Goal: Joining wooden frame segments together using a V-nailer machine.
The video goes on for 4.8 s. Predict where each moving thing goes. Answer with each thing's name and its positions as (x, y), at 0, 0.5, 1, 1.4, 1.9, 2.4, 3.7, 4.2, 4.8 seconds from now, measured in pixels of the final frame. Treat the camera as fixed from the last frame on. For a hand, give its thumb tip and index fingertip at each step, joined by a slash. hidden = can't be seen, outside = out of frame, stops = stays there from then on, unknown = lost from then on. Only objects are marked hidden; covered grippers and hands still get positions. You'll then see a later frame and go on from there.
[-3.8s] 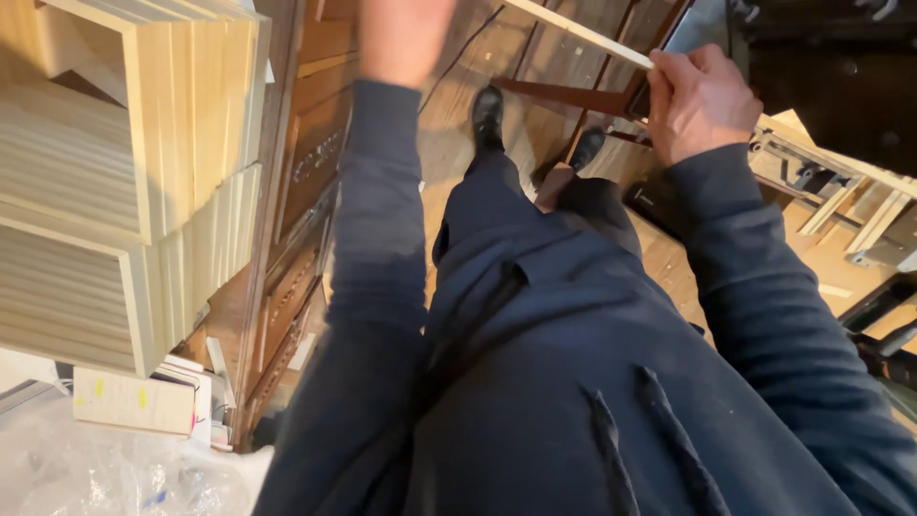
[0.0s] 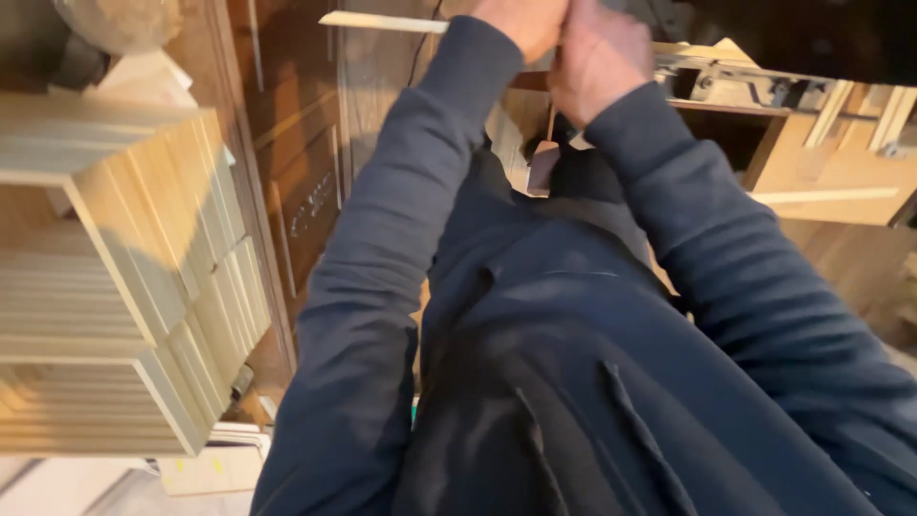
long thin wooden strip: (437, 27) (687, 51) (677, 47) (649, 51) (665, 49) (672, 43) (689, 41) (687, 39) (676, 44)
right hand: (565, 56)/(581, 20) (807, 124)/(824, 99) (893, 82)/(879, 72) (808, 119)/(807, 108) (598, 102)/(624, 39) (604, 100)/(620, 44) (618, 93)/(628, 40) (617, 94)/(625, 38) (619, 100)/(627, 39)

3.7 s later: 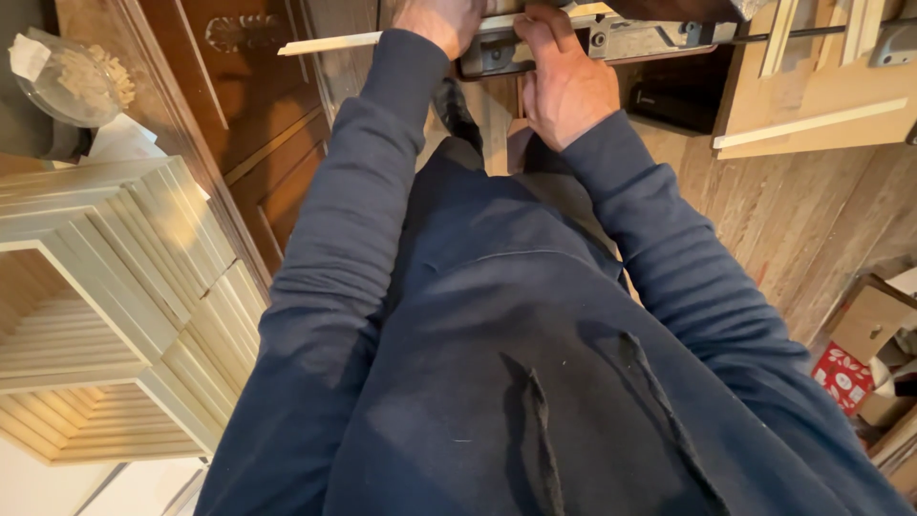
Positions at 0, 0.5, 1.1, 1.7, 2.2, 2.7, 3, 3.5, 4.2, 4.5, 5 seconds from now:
long thin wooden strip: (585, 10) (582, 8) (581, 13) (553, 49) (549, 50) (554, 38) (555, 34) (555, 38) (553, 39) (558, 32) (577, 21)
right hand: (530, 77)/(521, 25) (530, 78)/(518, 23) (531, 85)/(517, 25) (540, 194)/(536, 182) (513, 183)/(510, 172) (442, 100)/(423, 83) (440, 93)/(428, 85) (635, 124)/(659, 118) (663, 20)/(663, 3) (670, 20)/(661, 1) (663, 27)/outside

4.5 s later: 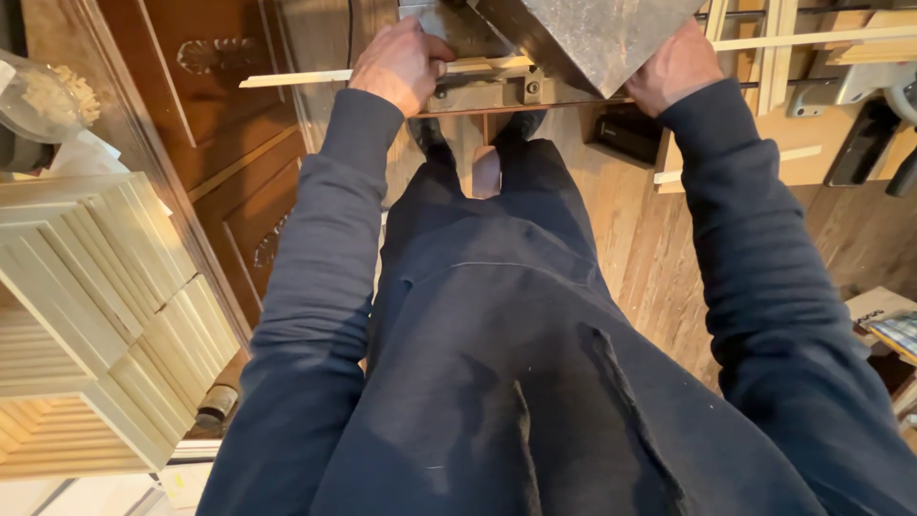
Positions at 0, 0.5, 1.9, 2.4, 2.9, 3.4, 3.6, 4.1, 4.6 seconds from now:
long thin wooden strip: (513, 63) (530, 55) (575, 42) (580, 23) (550, 67) (490, 62) (485, 66) (474, 68) (463, 64)
right hand: (618, 58)/(610, 39) (610, 65)/(612, 24) (632, 59)/(641, 46) (641, 44)/(648, 29) (605, 90)/(607, 72) (584, 79)/(592, 41) (582, 82)/(590, 48) (579, 110)/(585, 85) (591, 92)/(598, 71)

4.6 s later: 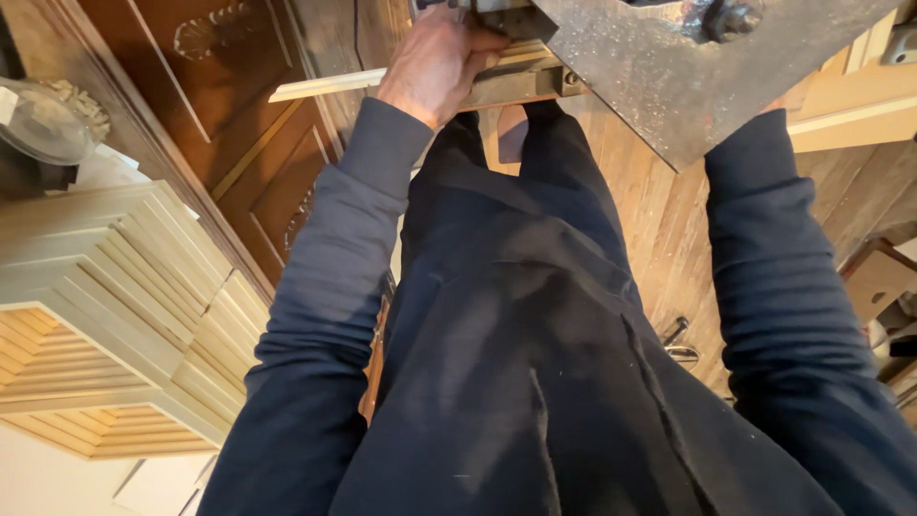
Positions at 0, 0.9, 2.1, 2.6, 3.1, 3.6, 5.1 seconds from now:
long thin wooden strip: (527, 52) (520, 48) (526, 57) (360, 89) (358, 86) (352, 81) (338, 84)
left hand: (488, 54)/(498, 36) (493, 54)/(503, 39) (502, 56)/(516, 40) (502, 55)/(509, 27) (487, 52)/(505, 21) (492, 57)/(497, 36) (491, 47)/(486, 42)
right hand: (671, 70)/(680, 44) (675, 65)/(692, 42) (663, 75)/(664, 39) (675, 73)/(675, 49) (697, 69)/(678, 51) (656, 74)/(654, 45) (621, 128)/(628, 112)

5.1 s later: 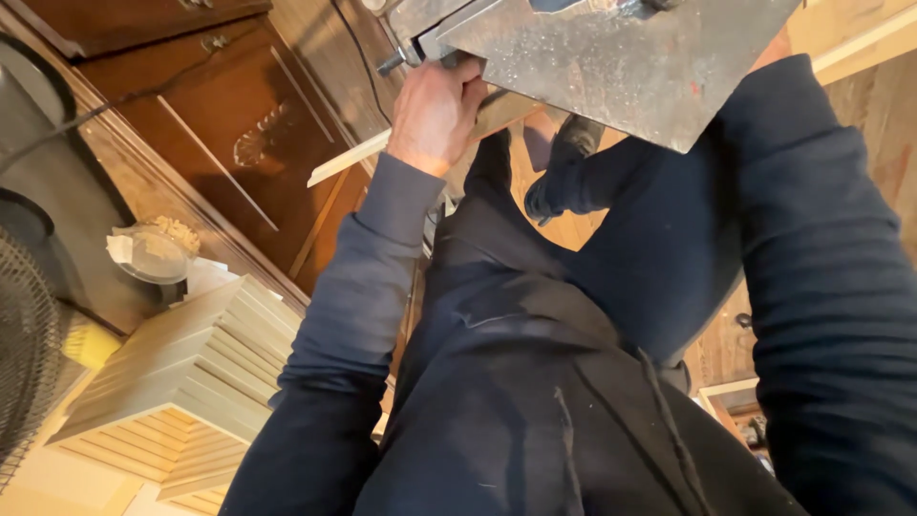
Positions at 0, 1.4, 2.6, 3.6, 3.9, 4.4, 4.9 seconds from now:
long thin wooden strip: (365, 149) (380, 161) (355, 156) (359, 158) (356, 151) (361, 147) (354, 160)
left hand: (484, 83)/(480, 79) (480, 108)/(489, 85) (493, 84)/(496, 76) (493, 85)/(500, 80) (488, 90)/(496, 77) (504, 72)/(509, 61) (485, 87)/(481, 71)
right hand: (647, 109)/(651, 91) (661, 34)/outside (660, 57)/(672, 31) (687, 27)/(687, 13) (704, 17)/(699, 2) (698, 14)/(695, 1) (688, 14)/outside

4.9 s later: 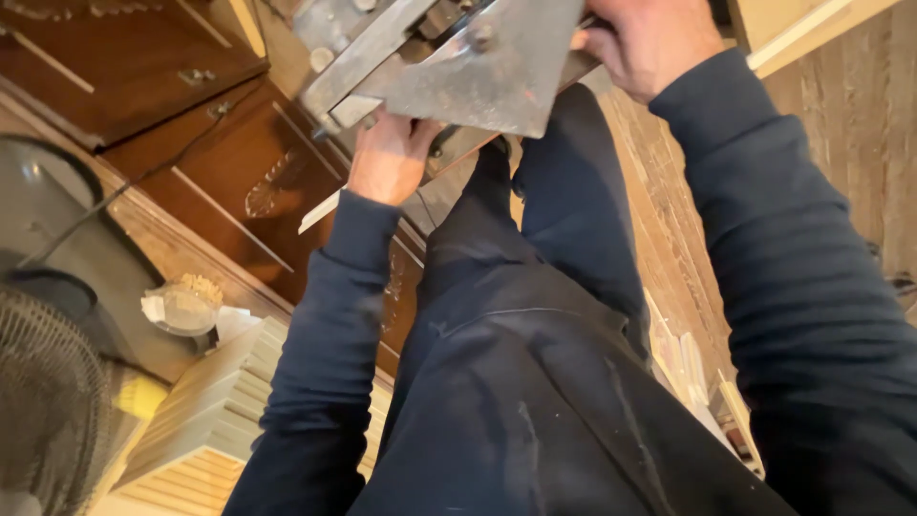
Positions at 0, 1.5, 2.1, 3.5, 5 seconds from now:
long thin wooden strip: (327, 208) (321, 207) (335, 198) (555, 41) (480, 120)
right hand: (588, 35)/(588, 21) (584, 44)/(584, 22) (572, 52)/(559, 35) (561, 54)/(567, 33) (567, 73)/(566, 32)

